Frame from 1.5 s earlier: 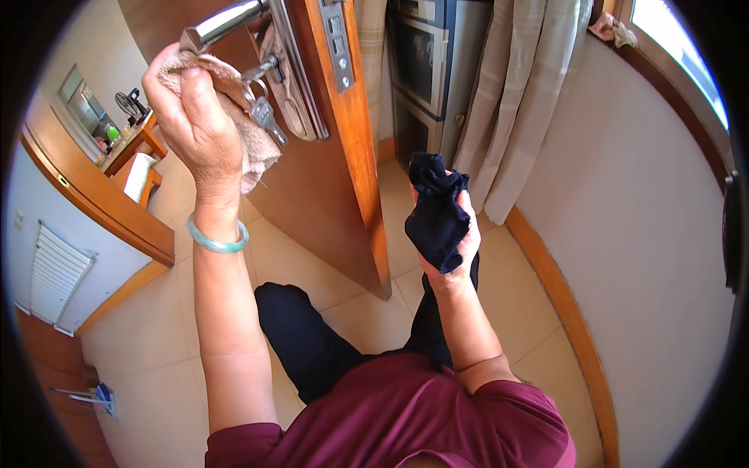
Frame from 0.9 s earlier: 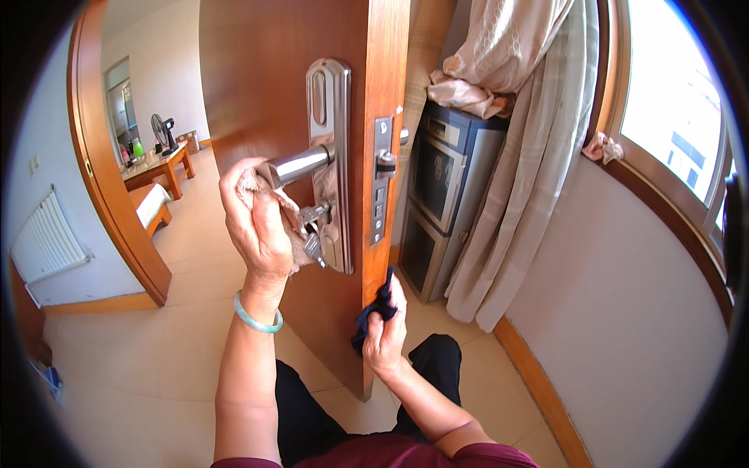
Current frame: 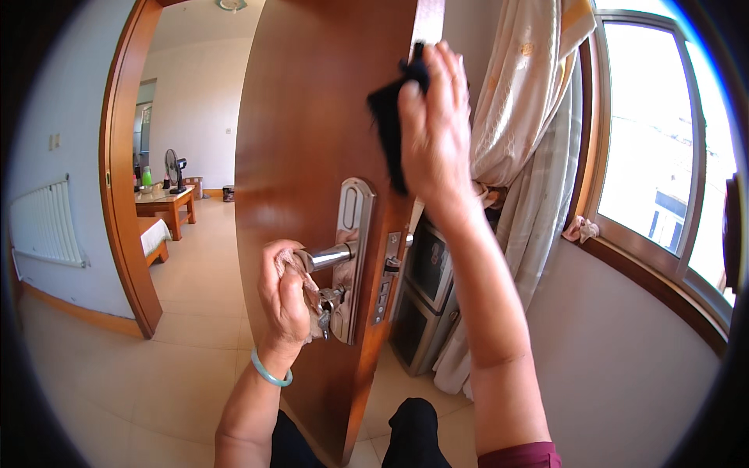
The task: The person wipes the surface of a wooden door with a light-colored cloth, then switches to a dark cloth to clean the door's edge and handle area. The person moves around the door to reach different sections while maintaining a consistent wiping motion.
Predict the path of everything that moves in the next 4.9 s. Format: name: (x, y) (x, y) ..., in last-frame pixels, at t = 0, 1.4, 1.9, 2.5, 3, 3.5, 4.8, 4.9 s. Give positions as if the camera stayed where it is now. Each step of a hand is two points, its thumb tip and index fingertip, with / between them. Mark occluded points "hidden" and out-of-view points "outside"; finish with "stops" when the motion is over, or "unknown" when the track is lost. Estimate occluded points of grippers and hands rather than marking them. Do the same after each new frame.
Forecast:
beige terry cloth: (304, 287) (307, 287) (254, 294) (232, 332) (349, 457) (363, 443) (343, 243) (329, 251)
dark navy cloth: (396, 119) (382, 207) (408, 230) (436, 257) (383, 388) (350, 388) (229, 447) (216, 428)
wooden door with metal handles: (351, 234) (351, 260) (320, 272) (301, 340) (283, 351) (283, 351) (276, 355) (263, 356)
left hand: (292, 267)/(301, 249) (288, 264)/(299, 248) (225, 273)/(236, 253) (194, 272)/(209, 246) (329, 432)/(323, 418) (356, 397)/(345, 389) (247, 450)/(220, 437) (242, 432)/(218, 423)
right hand: (410, 93)/(435, 53) (382, 199)/(416, 140) unknown

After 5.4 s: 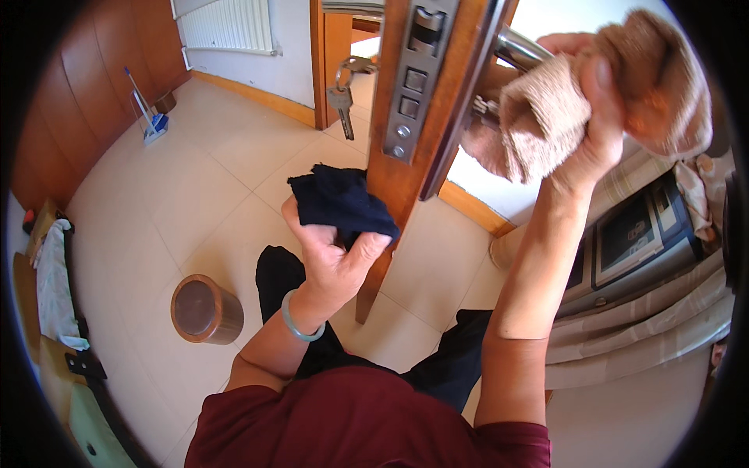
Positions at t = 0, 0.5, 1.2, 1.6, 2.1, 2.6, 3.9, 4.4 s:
beige terry cloth: (573, 105) (586, 126) (559, 107) (517, 79) (454, 60) (412, 53) (378, 37) (404, 32)
dark navy cloth: (342, 202) (367, 228) (352, 223) (319, 189) (289, 186) (267, 170) (281, 209) (306, 217)
wooden door with metal handles: (407, 170) (435, 180) (406, 172) (370, 154) (336, 148) (305, 134) (288, 135) (304, 131)
left hand: (380, 226)/(374, 212) (406, 246)/(403, 227) (394, 241)/(386, 230) (358, 203)/(359, 213) (319, 186)/(323, 195) (270, 179)/(275, 152) (294, 212)/(297, 219) (319, 224)/(320, 226)
right hand: (602, 70)/(553, 41) (633, 95)/(574, 53) (611, 74)/(563, 37) (556, 39)/(514, 16) (483, 11)/outside (425, 51)/(449, 6) outside outside

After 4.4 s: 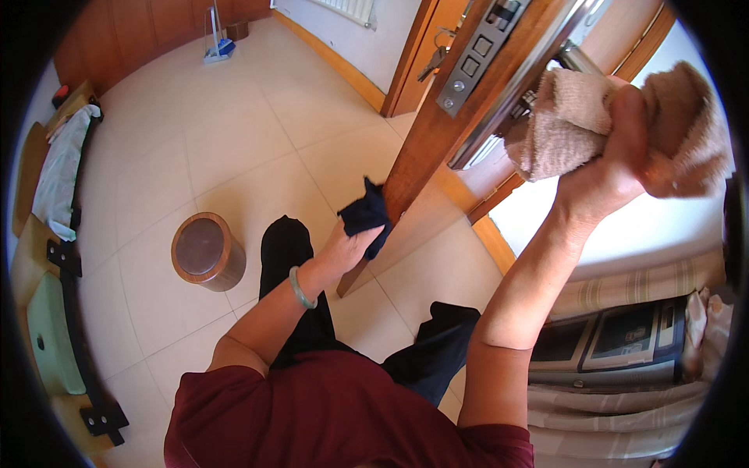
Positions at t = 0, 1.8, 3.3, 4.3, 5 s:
beige terry cloth: (597, 123) (643, 203) (643, 218) (645, 244) (616, 173)
dark navy cloth: (367, 215) (422, 248) (423, 272) (375, 307) (452, 177)
wooden door with metal handles: (439, 146) (499, 205) (507, 223) (530, 236) (505, 177)
left hand: (379, 228)/(378, 229) (442, 261)/(447, 246) (443, 277)/(432, 221) (382, 308)/(386, 285) (456, 203)/(485, 174)
right hand: (626, 95)/(654, 98) (683, 199)/(669, 177) (680, 215)/(677, 199) (690, 237)/(685, 197) (660, 169)/(656, 164)

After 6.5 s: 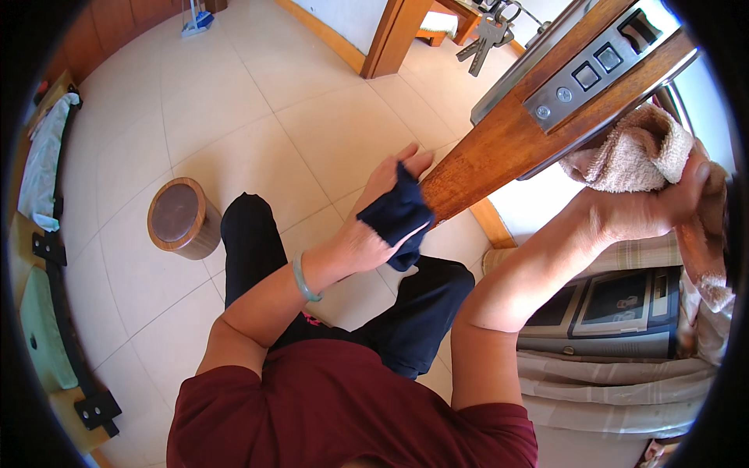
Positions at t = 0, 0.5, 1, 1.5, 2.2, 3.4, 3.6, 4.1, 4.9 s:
beige terry cloth: (653, 152) (659, 154) (654, 161) (656, 146) (640, 132) (652, 164) (662, 184) (658, 184) (688, 238)
dark navy cloth: (398, 215) (454, 164) (392, 230) (470, 158) (424, 175) (461, 211) (459, 230) (454, 223) (385, 270)
wooden door with metal handles: (503, 146) (525, 139) (502, 151) (528, 123) (493, 121) (510, 146) (527, 168) (540, 170) (534, 215)
left hand: (422, 218)/(426, 169) (476, 189)/(488, 163) (415, 232)/(410, 190) (493, 156)/(482, 107) (442, 163)/(432, 124) (442, 266)/(452, 209) (463, 226)/(459, 190) (462, 243)/(455, 169) (381, 287)/(383, 253)
right hand: (698, 161)/(679, 113) (698, 166)/(676, 113) (694, 167)/(680, 127) (679, 140)/(684, 141) (678, 130)/(671, 134) (689, 171)/(682, 139) (702, 196)/(683, 145) (708, 201)/(684, 137) (725, 245)/(716, 192)

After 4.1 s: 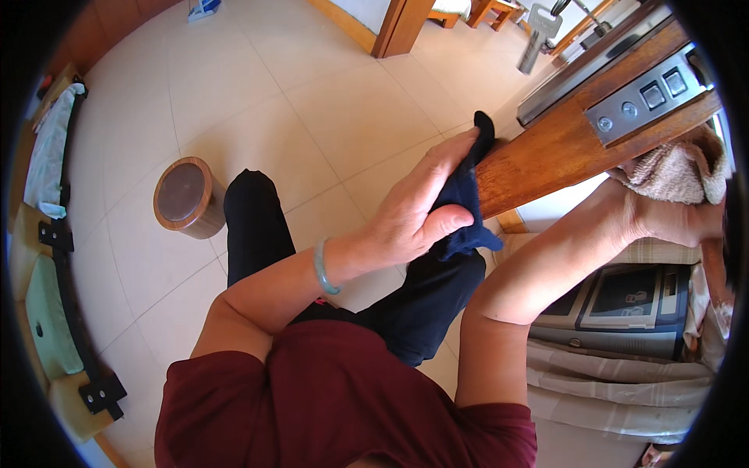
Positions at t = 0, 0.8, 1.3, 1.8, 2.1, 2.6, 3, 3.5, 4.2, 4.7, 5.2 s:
beige terry cloth: (679, 170) (709, 230) (692, 194) (696, 219) (701, 241) (703, 242) (690, 179) (649, 184) (682, 160) (618, 51) (639, 113)
dark navy cloth: (463, 197) (392, 249) (422, 227) (532, 228) (515, 234) (502, 254) (524, 203) (384, 246) (370, 249) (408, 156) (414, 163)
wooden door with metal handles: (556, 146) (549, 192) (549, 164) (585, 184) (583, 204) (584, 208) (583, 153) (468, 158) (491, 149) (484, 64) (486, 127)
left hand: (472, 218)/(465, 139) (388, 267)/(391, 231) (417, 252)/(417, 199) (550, 233)/(533, 153) (511, 260)/(512, 176) (488, 242)/(504, 174) (521, 198)/(516, 111) (390, 246)/(388, 219) (367, 246)/(366, 226) (392, 145)/(391, 118) (425, 176)/(411, 133)

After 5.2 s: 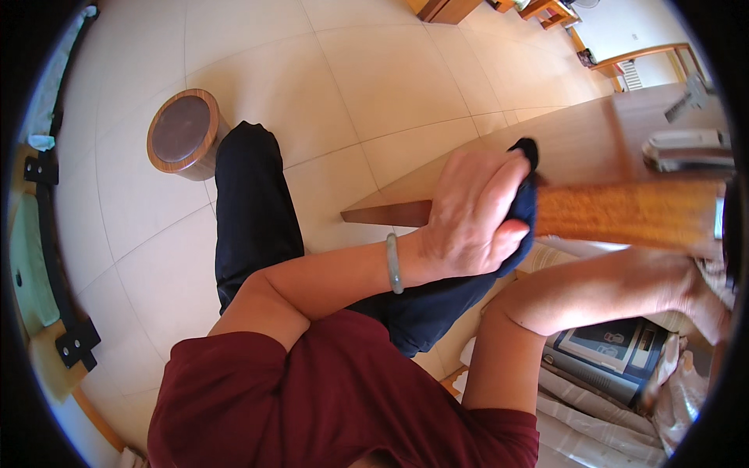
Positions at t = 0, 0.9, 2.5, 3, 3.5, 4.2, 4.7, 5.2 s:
beige terry cloth: (716, 281) hidden (720, 161) hidden hidden hidden hidden hidden
dark navy cloth: (521, 205) (361, 171) (504, 116) (376, 187) (354, 195) (355, 198) (399, 166) (639, 178)
wooden door with metal handles: (597, 193) hidden (587, 64) (556, 124) (535, 159) (590, 175) (595, 93) (658, 110)
left hand: (529, 226)/(526, 165) (357, 160)/(356, 154) (492, 55)/(492, 54) (359, 172)/(368, 165) (340, 181)/(352, 187) (343, 184)/(353, 192) (381, 136)/(390, 150) (673, 72)/(660, 28)

